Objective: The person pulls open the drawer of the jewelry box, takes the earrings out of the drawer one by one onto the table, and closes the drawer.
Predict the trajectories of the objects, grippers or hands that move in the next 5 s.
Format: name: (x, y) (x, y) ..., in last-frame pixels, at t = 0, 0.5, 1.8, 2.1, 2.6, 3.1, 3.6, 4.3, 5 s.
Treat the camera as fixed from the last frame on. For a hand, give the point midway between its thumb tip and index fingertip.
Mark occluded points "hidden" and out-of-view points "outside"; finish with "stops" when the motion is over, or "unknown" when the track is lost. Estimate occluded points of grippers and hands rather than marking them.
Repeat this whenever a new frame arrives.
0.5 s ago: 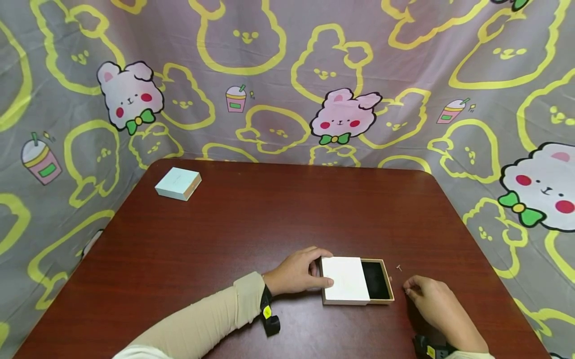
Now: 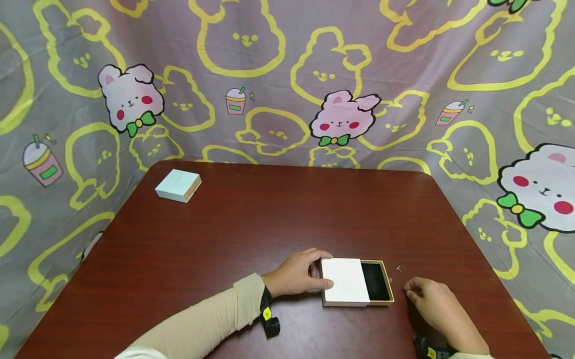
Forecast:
white jewelry box with sliding drawer: (345, 281) (345, 281) (346, 282) (346, 282) (349, 283) (352, 284) (356, 285) (361, 286) (364, 286)
left hand: (333, 272) (333, 272) (328, 280) (330, 281) (333, 282) (336, 283) (340, 284) (345, 286) (348, 289)
right hand: (408, 293) (406, 292) (388, 281) (387, 282) stops

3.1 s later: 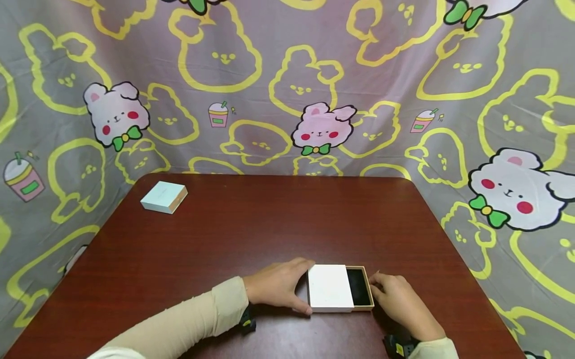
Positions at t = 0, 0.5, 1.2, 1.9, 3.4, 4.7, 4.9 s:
white jewelry box with sliding drawer: (331, 288) (334, 289) (339, 291) (341, 292) (345, 294) (320, 304) (320, 304)
left hand: (315, 288) (319, 288) (324, 291) (327, 293) (334, 292) (326, 285) (316, 281)

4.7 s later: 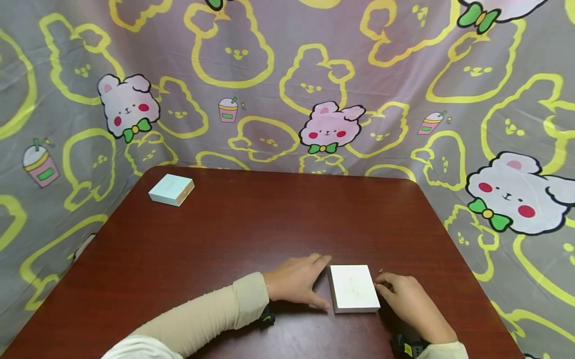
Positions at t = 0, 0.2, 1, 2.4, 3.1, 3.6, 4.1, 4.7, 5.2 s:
left hand: (331, 281) (320, 276) (266, 255) (190, 210) (170, 189) (168, 187) (168, 186) (165, 182) (162, 184)
right hand: (375, 287) (376, 285) (359, 266) (276, 229) (256, 220) (249, 218) (243, 220) (237, 222) (229, 220)

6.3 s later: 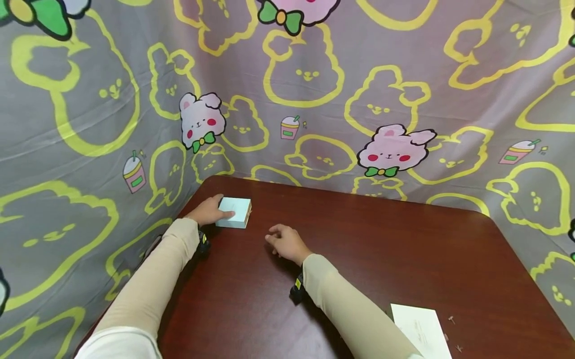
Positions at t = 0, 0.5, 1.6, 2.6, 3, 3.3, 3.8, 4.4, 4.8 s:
light blue jewelry box with sliding drawer: (234, 211) (239, 219) (246, 226) (250, 230) (253, 233) (254, 235) (256, 237) (257, 243) (259, 248)
left hand: (227, 204) (236, 212) (239, 215) (242, 220) (244, 222) (245, 223) (247, 225) (249, 230) (250, 237)
right hand: (266, 235) (264, 232) (257, 235) (261, 241) (263, 245) (265, 247) (266, 250) (269, 257) (270, 263)

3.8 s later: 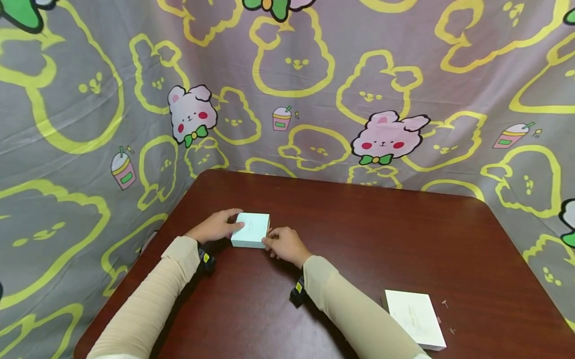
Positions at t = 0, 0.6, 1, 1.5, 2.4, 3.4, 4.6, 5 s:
light blue jewelry box with sliding drawer: (251, 229) (252, 235) (254, 240) (255, 245) (259, 255) (262, 268) (263, 283) (264, 286)
left hand: (242, 218) (244, 223) (246, 229) (247, 234) (251, 243) (254, 254) (255, 270) (256, 274)
right hand: (262, 242) (264, 249) (266, 254) (268, 262) (272, 273) (275, 288) (279, 305) (281, 307)

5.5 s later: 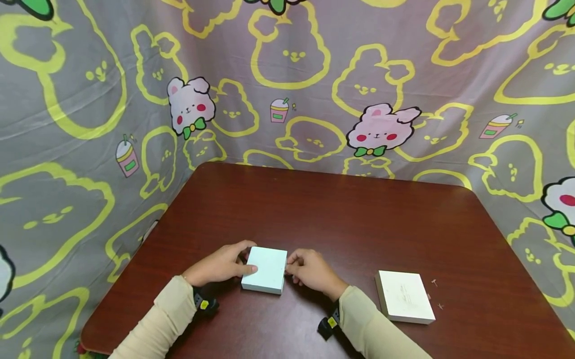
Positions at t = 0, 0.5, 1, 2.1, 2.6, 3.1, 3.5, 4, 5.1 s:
right hand: (286, 268) (288, 273) (296, 275) (310, 278) (315, 279) (316, 278) (312, 269) (298, 265) (288, 264)

